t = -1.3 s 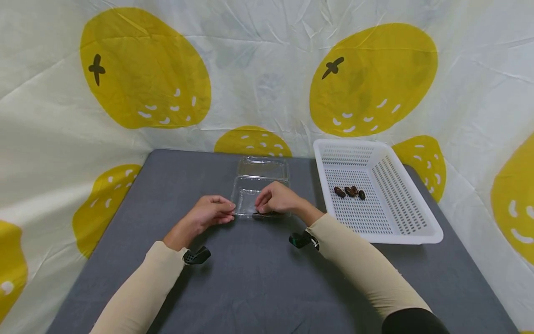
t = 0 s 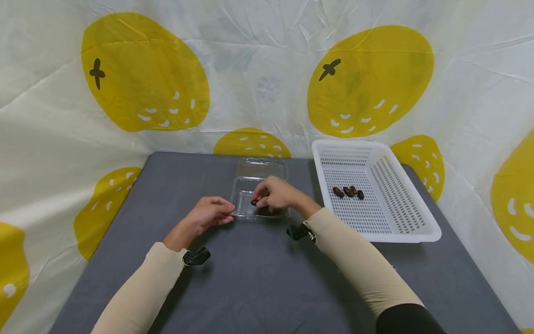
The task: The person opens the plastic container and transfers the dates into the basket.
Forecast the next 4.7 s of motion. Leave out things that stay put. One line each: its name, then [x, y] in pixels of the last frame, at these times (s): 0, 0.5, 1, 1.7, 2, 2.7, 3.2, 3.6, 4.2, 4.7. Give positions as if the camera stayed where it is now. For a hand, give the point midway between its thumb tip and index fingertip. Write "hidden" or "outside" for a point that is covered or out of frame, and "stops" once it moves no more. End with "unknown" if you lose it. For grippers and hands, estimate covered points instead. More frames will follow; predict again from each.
dark brown date: [254, 202] [270, 192] [293, 186] [322, 185] [329, 185] [338, 186] [341, 189] [342, 192] hidden hidden
right hand: [260, 204] [276, 194] [301, 187] [329, 187] [336, 187] [346, 187] [348, 191] [349, 193] [349, 197] [349, 198]

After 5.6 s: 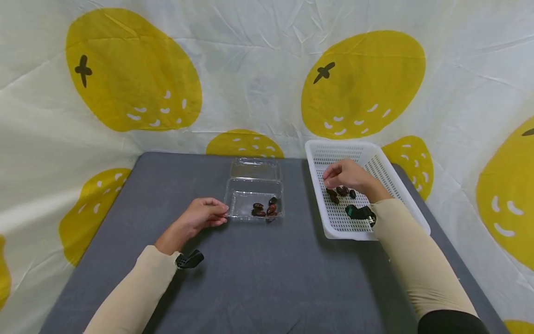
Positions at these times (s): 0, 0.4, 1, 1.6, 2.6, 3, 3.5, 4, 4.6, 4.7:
dark brown date: [259, 213] [259, 213] [259, 213] hidden [251, 212] [254, 206] [271, 194] [291, 188] [313, 187] [316, 187]
right hand: [330, 183] [315, 177] [274, 194] [259, 214] [256, 213] [257, 206] [273, 193] [293, 187] [317, 187] [320, 186]

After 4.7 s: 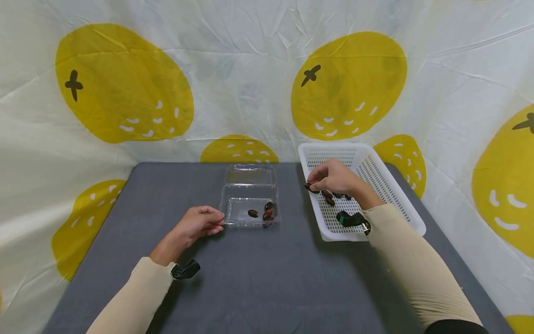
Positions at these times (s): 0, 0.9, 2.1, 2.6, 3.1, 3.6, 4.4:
dark brown date: [311, 188] [338, 193] [338, 204] stops
right hand: [315, 187] [343, 191] [347, 192] [321, 178] [293, 181] [259, 206] [258, 213]

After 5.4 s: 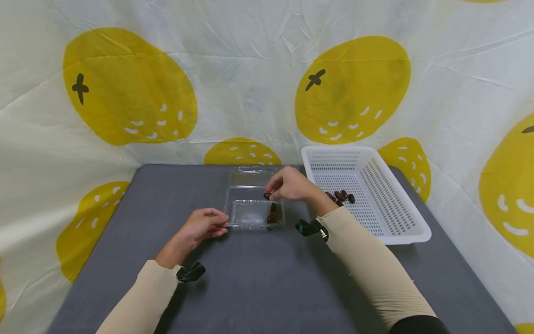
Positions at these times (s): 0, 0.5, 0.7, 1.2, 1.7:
dark brown date: [268, 196] [290, 190] [299, 189] [315, 191] [328, 192]
right hand: [274, 197] [297, 191] [306, 191] [323, 192] [334, 193]

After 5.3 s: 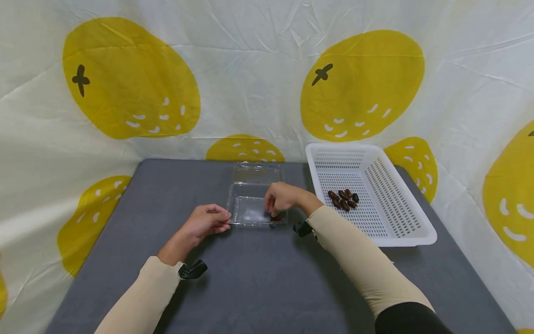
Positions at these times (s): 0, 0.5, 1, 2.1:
reddish brown date: [273, 214] [272, 214] [274, 216] [310, 192]
right hand: [274, 214] [278, 218] [279, 217] [313, 190]

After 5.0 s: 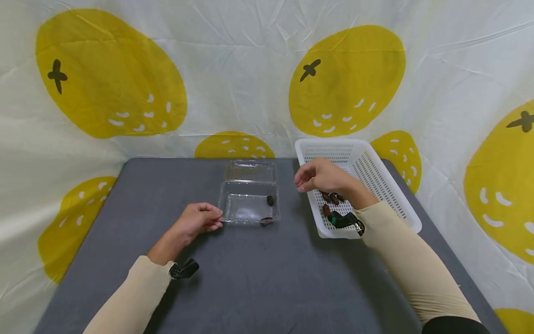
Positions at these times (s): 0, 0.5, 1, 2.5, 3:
dark brown date: [266, 221] [266, 221] [266, 221] [259, 209] [289, 196]
right hand: [304, 188] [280, 196] [267, 210] [262, 209] [292, 197]

